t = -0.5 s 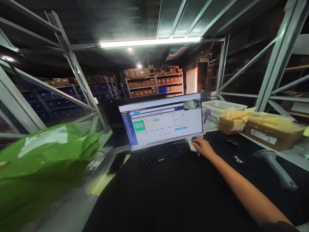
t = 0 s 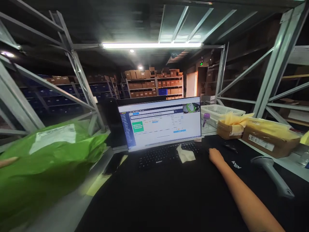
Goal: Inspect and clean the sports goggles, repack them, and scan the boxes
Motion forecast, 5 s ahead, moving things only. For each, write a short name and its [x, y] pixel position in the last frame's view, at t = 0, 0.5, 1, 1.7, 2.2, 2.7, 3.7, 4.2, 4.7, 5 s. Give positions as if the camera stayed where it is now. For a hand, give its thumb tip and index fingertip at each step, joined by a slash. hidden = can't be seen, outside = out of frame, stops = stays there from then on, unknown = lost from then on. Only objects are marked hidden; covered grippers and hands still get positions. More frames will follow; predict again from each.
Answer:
green plastic mailer bag: hidden [120, 219] [123, 228] outside [128, 227] outside outside outside outside outside
silver sports goggles box: hidden hidden hidden hidden hidden hidden outside outside outside [115, 214]
thin black utility knife: hidden hidden [182, 176] [210, 168] [222, 165] stops
right hand: [207, 154]/[209, 152] [207, 140]/[207, 138] [182, 180]/[172, 169] [208, 163]/[200, 158] [181, 184]/[178, 182] outside outside outside outside outside/[99, 203]

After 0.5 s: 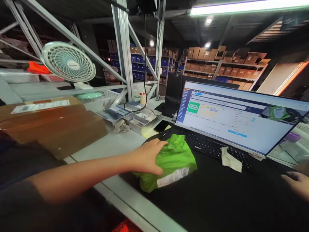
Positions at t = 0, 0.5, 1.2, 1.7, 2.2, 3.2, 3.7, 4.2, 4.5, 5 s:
green plastic mailer bag: [169, 162] [169, 169] [165, 167] [174, 171] [164, 175] [160, 173] [159, 175] [157, 176] [160, 169] [175, 165]
silver sports goggles box: hidden hidden hidden hidden hidden [163, 172] [162, 173] [154, 180] [173, 158] [202, 176]
thin black utility knife: hidden [241, 176] [273, 195] [290, 205] stops
left hand: [162, 172]/[170, 145] [150, 166]/[152, 160] [145, 161]/[148, 165] [174, 175]/[165, 166] [163, 155]/[156, 160] [137, 195]/[135, 183] [134, 183]/[138, 183] [125, 195]/[129, 199] [140, 163]/[146, 156] [155, 150]/[151, 159]
right hand: [281, 165]/[278, 162] [237, 179]/[227, 162] [270, 187]/[256, 174] [225, 180]/[220, 176] [171, 184]/[173, 185] [156, 201]/[161, 202] [172, 194]/[169, 193] [164, 185]/[146, 168] [171, 184]/[166, 144] [195, 185]/[192, 157]

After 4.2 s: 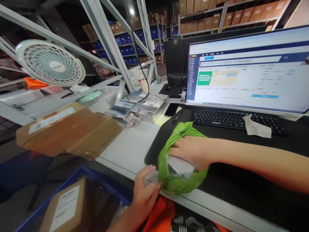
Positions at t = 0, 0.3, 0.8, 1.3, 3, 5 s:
green plastic mailer bag: [181, 160] [184, 154] [198, 147] [193, 146] [136, 132] hidden
silver sports goggles box: [180, 164] [196, 141] [233, 154] [233, 148] [233, 126] [223, 132]
left hand: [156, 181]/[161, 184] [163, 152]/[166, 144] [173, 137]/[171, 145] [173, 138]/[172, 136] [143, 144]/[133, 133] unknown
right hand: [190, 167]/[169, 155] [199, 166]/[185, 128] [226, 163]/[218, 136] [246, 166]/[233, 127] [265, 133]/[261, 113] [239, 144]/[249, 121]

